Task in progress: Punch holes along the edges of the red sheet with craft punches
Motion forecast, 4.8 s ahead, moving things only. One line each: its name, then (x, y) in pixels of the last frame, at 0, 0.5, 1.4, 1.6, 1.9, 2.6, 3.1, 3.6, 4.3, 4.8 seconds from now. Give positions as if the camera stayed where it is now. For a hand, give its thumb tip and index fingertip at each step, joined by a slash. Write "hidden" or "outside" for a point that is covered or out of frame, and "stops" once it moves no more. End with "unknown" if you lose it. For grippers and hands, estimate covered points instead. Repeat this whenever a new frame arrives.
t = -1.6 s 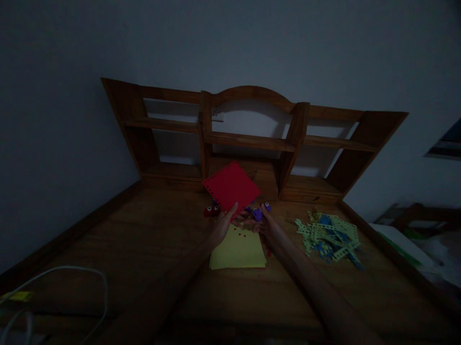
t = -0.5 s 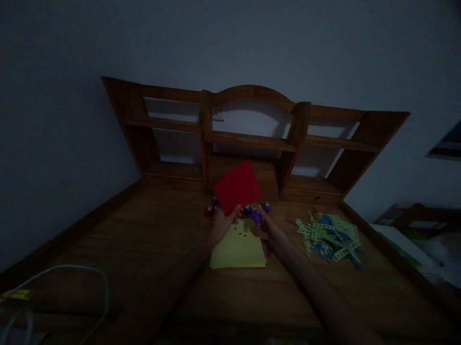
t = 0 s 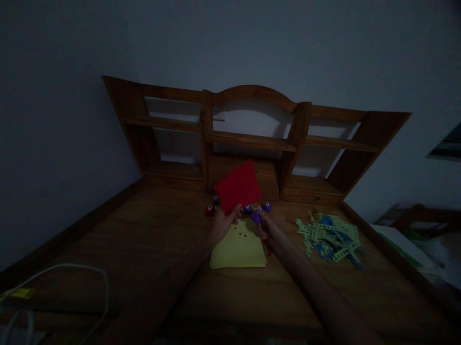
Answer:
red paper sheet: (238, 187) (238, 187) (235, 185) (235, 185) (238, 186) (239, 188) (240, 190) (244, 192) stops
left hand: (240, 205)/(239, 211) (240, 205)/(240, 211) (238, 203)/(239, 214) (241, 205)/(243, 213) (243, 208)/(244, 215) (244, 210)/(241, 219) (245, 211)/(240, 218) (246, 211)/(245, 223) (247, 214)/(248, 225) (248, 214)/(249, 226)
right hand: (260, 209)/(259, 222) (260, 209)/(259, 222) (254, 215)/(254, 214) (252, 219)/(255, 214) (253, 218)/(256, 212) (253, 220)/(254, 213) (252, 219)/(255, 213) (255, 215)/(256, 217) stops

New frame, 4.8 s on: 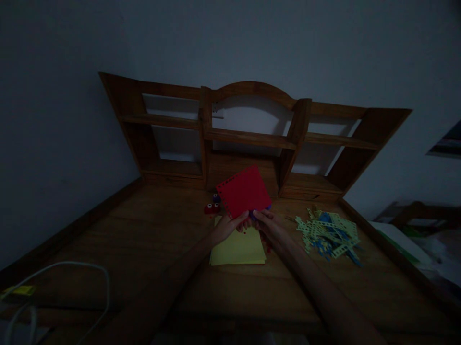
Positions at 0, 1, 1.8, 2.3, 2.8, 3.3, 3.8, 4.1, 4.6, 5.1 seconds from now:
red paper sheet: (243, 193) (244, 193) (244, 194) (244, 196) (247, 197) (243, 207) (242, 206) (243, 200) (243, 197) (234, 193)
left hand: (247, 211)/(248, 223) (247, 213)/(248, 224) (248, 214)/(248, 225) (250, 214)/(251, 226) (257, 224)/(256, 208) (262, 220)/(261, 211) (262, 217)/(262, 210) (252, 211)/(257, 206) (243, 205)/(250, 205) (233, 199)/(248, 206)

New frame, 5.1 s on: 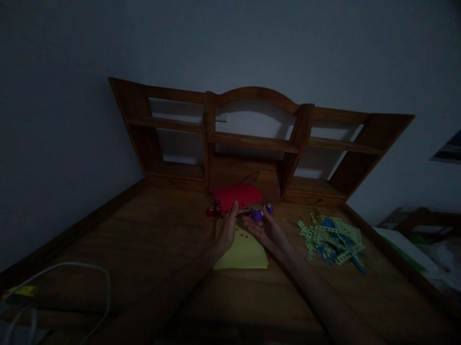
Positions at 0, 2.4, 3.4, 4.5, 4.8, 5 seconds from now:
red paper sheet: (237, 196) hidden (250, 189) (256, 192) (259, 190) (261, 190)
purple craft punch: (257, 215) (298, 220) hidden (273, 221) stops
right hand: (264, 208)/(250, 213) (295, 225)/(294, 223) (271, 213)/(271, 212) (275, 208)/(275, 208) stops

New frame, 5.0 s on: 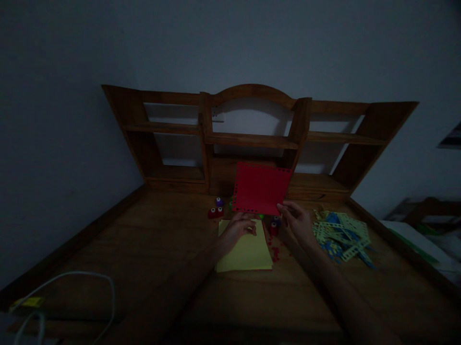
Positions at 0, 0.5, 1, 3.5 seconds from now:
red paper sheet: (261, 189) (261, 190) (254, 197) (239, 186)
left hand: (255, 224)/(256, 217) (259, 222)/(258, 216) (253, 213)/(260, 224) (246, 205)/(252, 217)

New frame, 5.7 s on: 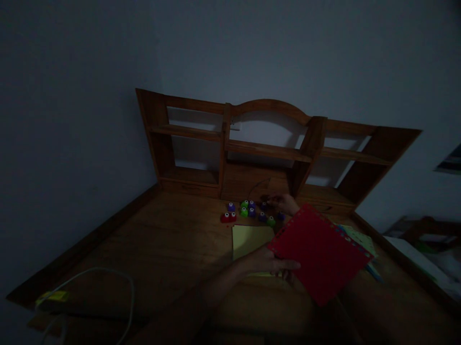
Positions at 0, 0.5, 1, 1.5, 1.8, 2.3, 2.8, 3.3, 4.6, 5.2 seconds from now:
red paper sheet: (320, 252) (308, 236) (264, 197) (258, 191) (264, 195) (262, 195) (261, 196) (263, 196) (266, 201) (268, 202)
purple craft punch: (251, 204) (258, 209) (265, 214) (273, 220) stops
left hand: (298, 266)/(294, 272) (294, 249)/(288, 262) (260, 209)/(271, 228) (261, 211)/(260, 227) (266, 213)/(263, 230) (268, 215)/(266, 226) (268, 217)/(264, 228) (270, 218)/(265, 229) (272, 223)/(269, 227) (271, 225)/(268, 230)

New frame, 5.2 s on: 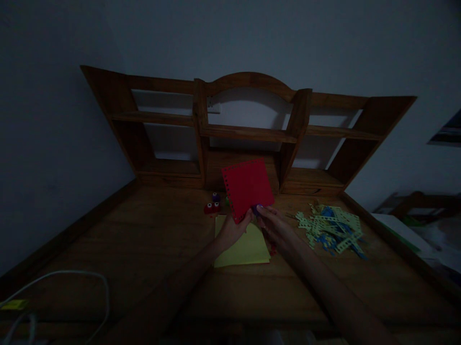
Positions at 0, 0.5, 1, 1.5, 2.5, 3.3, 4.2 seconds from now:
left hand: (251, 212)/(249, 218) (252, 212)/(250, 218) (251, 212)/(251, 218) (255, 213)/(256, 208) (247, 205)/(245, 198) (249, 207)/(252, 205) (251, 209)/(255, 208)

